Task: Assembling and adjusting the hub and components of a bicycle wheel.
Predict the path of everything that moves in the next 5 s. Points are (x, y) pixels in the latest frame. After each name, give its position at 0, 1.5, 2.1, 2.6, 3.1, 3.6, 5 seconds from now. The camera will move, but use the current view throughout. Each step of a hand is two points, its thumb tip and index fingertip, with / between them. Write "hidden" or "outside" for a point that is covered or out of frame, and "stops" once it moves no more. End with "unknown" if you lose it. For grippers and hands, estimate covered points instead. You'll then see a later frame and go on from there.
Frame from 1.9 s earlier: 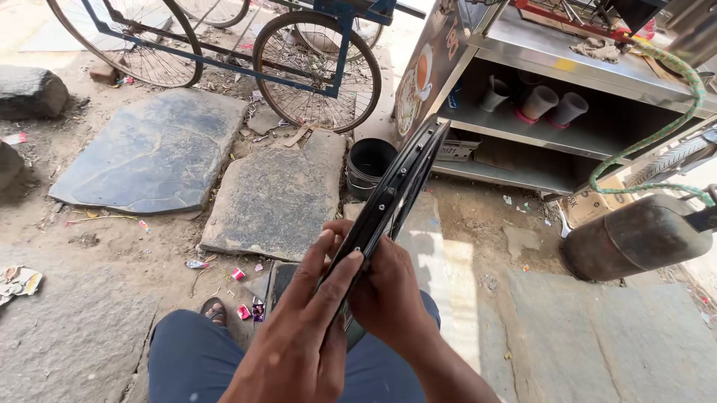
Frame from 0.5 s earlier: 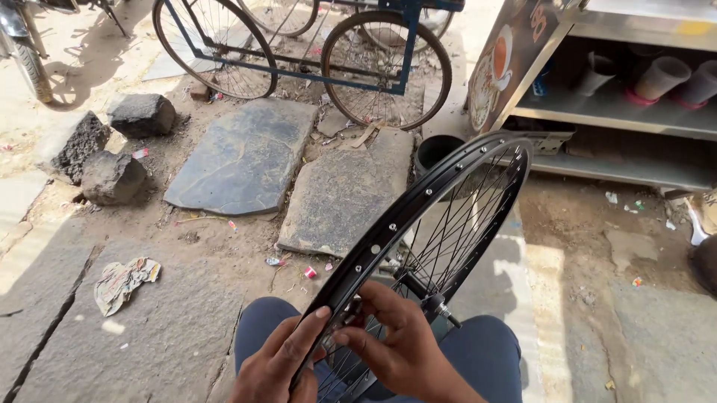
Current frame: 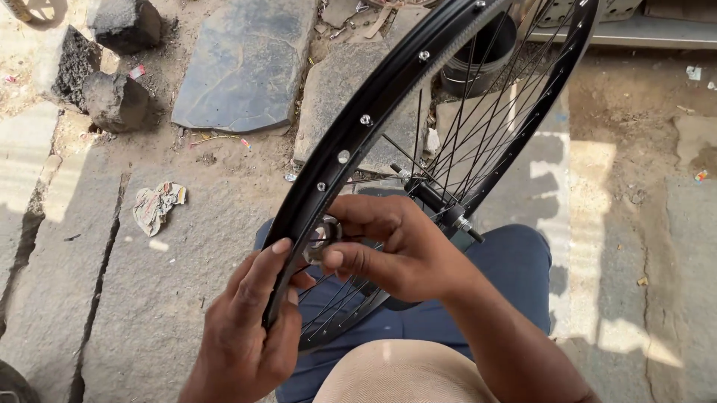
black spoked bicycle wheel: (431, 201) (450, 198) (443, 195) (447, 198) (437, 199) (422, 205) (407, 189)
round silver spoke wrench: (322, 238) (329, 249) (331, 211) (317, 259) (299, 276) (292, 275) (273, 228)
left hand: (291, 295)/(284, 237) (287, 294)/(277, 244) (297, 298)/(261, 264) (294, 302)/(260, 268) (288, 311)/(256, 279) (287, 327)/(254, 267) (267, 266)/(241, 222)
right hand: (326, 256)/(303, 223) (327, 277)/(335, 235) (324, 251)/(337, 221) (327, 283)/(316, 242) (284, 274)/(288, 264) (274, 279)/(265, 259) (276, 251)/(278, 216)

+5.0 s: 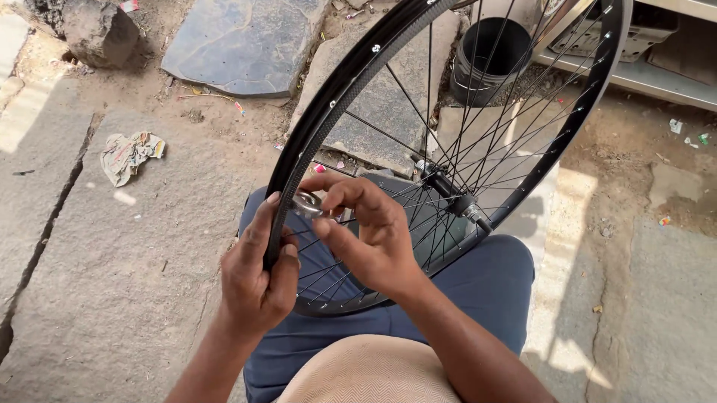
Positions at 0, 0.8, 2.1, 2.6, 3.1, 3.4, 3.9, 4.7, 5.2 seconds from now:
black spoked bicycle wheel: (446, 188) (456, 189) (471, 220) (449, 199) (469, 197) (467, 199) (461, 198) (458, 192) (469, 196)
round silver spoke wrench: (308, 205) (308, 217) (341, 203) (310, 196) (315, 207) (327, 213) (356, 238) (365, 236) (366, 239)
left hand: (284, 242)/(269, 192) (291, 252)/(275, 206) (310, 253)/(297, 201) (301, 254)/(274, 205) (305, 265)/(276, 223) (305, 269)/(275, 229) (304, 268)/(275, 224) (315, 281)/(286, 224) (300, 217)/(328, 192)
right hand: (308, 229)/(315, 193) (298, 234)/(300, 199) (347, 224)/(343, 195) (319, 213)/(312, 194) (308, 209)/(318, 171) (325, 252)/(337, 210) (346, 272)/(365, 243) (350, 252)/(368, 240) (365, 263)/(374, 244)

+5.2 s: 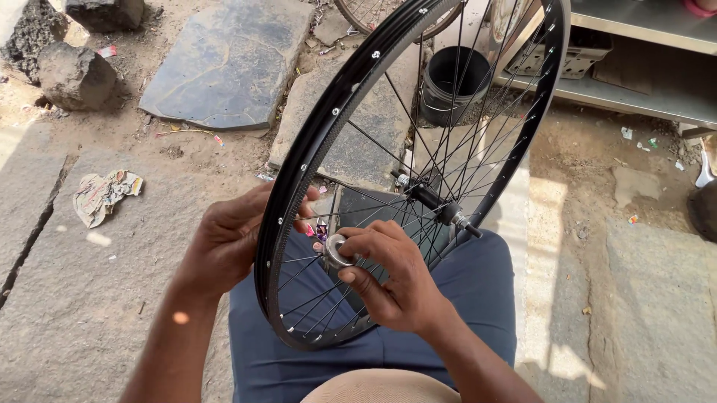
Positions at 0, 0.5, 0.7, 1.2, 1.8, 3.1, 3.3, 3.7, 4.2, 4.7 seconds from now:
black spoked bicycle wheel: (429, 199) (427, 206) (423, 211) (425, 218) (442, 213) (440, 202) (443, 202) (442, 201) (431, 194) (429, 205)
round silver spoke wrench: (339, 251) (355, 263) (363, 266) (363, 263) (363, 264) (297, 261) (287, 264) (294, 265) (290, 247) (306, 234)
left hand: (272, 228)/(299, 205) (328, 250)/(333, 247) (311, 248)/(333, 248) (333, 204)/(364, 182) (356, 193)/(373, 197) (275, 292)/(230, 253) (276, 297)/(234, 257) (279, 301)/(239, 260) (289, 295)/(243, 261) (272, 283)/(247, 235)
right hand: (339, 275)/(347, 255) (350, 288)/(356, 269) (361, 289)/(364, 271) (362, 286)/(371, 274) (358, 286)/(368, 273) (309, 275)/(295, 243) (291, 272)/(286, 233) (291, 285)/(287, 239) (295, 259)/(298, 230) (307, 233)/(312, 222)

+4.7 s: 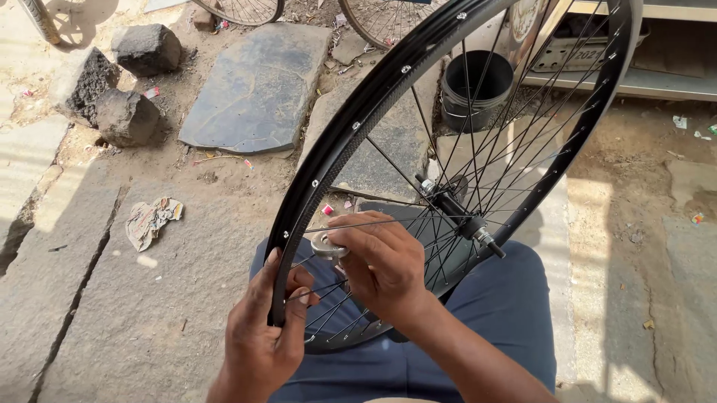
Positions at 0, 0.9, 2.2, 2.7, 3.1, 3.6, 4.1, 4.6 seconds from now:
black spoked bicycle wheel: (451, 209) (448, 211) (445, 205) (452, 202) (449, 206) (447, 207) (451, 201) (454, 194)
round silver spoke wrench: (329, 244) (300, 267) (298, 282) (310, 281) (313, 296) (305, 300) (314, 296) (361, 259)
left hand: (302, 294)/(276, 247) (300, 302)/(270, 254) (311, 314)/(270, 280) (311, 312)/(270, 275) (318, 316)/(279, 285) (317, 318)/(280, 284) (321, 321)/(281, 289) (339, 318)/(293, 289)
right hand: (331, 243)/(335, 232) (295, 298)/(295, 251) (299, 287)/(294, 276) (304, 293)/(299, 261) (313, 313)/(302, 269) (301, 317)/(299, 280) (312, 332)/(322, 294) (346, 298)/(363, 273)

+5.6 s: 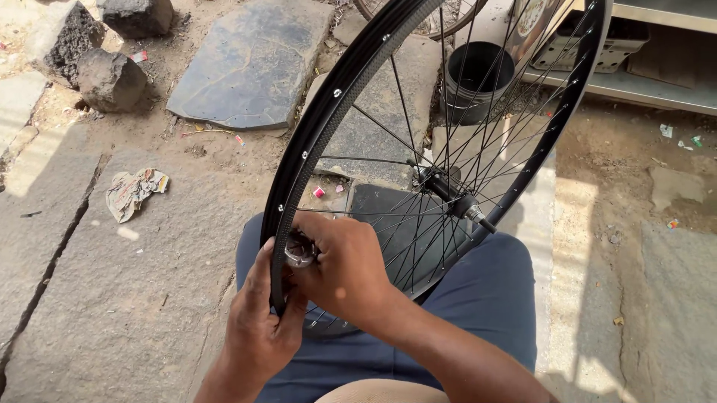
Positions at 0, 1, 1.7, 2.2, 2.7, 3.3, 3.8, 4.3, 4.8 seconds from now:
black spoked bicycle wheel: (444, 191) (452, 197) (455, 196) (456, 194) (457, 197) (452, 190) (452, 192) (449, 187) (430, 176)
round silver spoke wrench: (299, 250) (358, 221) (332, 215) (324, 231) (337, 224) (314, 217) (309, 232) (319, 227) (320, 207)
left hand: (301, 290)/(266, 244) (318, 294)/(286, 247) (314, 291)/(280, 248) (314, 293)/(280, 253) (317, 294)/(284, 249) (311, 272)/(280, 210) (309, 275)/(276, 217) (325, 293)/(273, 261) (305, 274)/(254, 221)
right hand: (286, 258)/(289, 217) (353, 252)/(367, 230) (349, 216)/(333, 200) (308, 230)/(310, 206) (344, 239)/(341, 215) (318, 231)/(316, 207) (309, 254)/(305, 215) (313, 260)/(318, 223) (317, 234)/(327, 211)

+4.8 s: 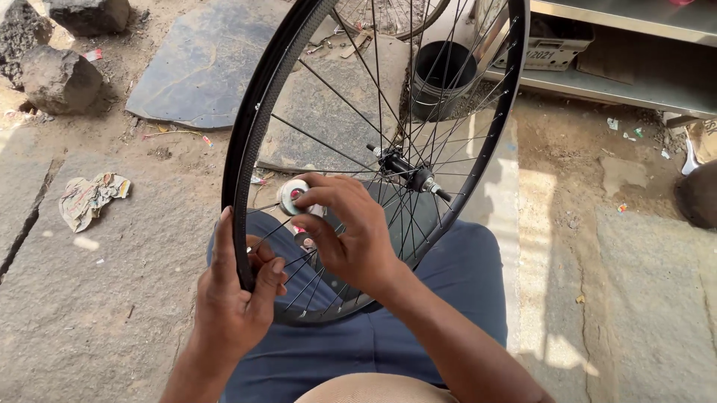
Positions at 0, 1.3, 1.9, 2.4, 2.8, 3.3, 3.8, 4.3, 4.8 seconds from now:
black spoked bicycle wheel: (401, 169) (425, 181) (431, 187) (426, 186) (426, 193) (426, 187) (421, 186) (416, 184) (411, 183)
round silver spoke wrench: (295, 197) (297, 214) (299, 234) (283, 235) (288, 244) (299, 239) (296, 236) (271, 246) (271, 247)
left hand: (280, 267)/(227, 214) (296, 267)/(254, 210) (301, 294)/(251, 236) (290, 287)/(250, 236) (292, 283)/(259, 233) (299, 291)/(255, 267) (283, 273)/(250, 228) (276, 282)/(236, 242) (278, 278)/(239, 236)
right hand: (291, 224)/(301, 201) (294, 234)/(305, 211) (300, 256)/(291, 227) (285, 245)/(279, 220) (284, 262)/(281, 233) (291, 270)/(302, 228) (295, 259)/(307, 230) (276, 252)/(263, 241) (274, 266)/(270, 247)

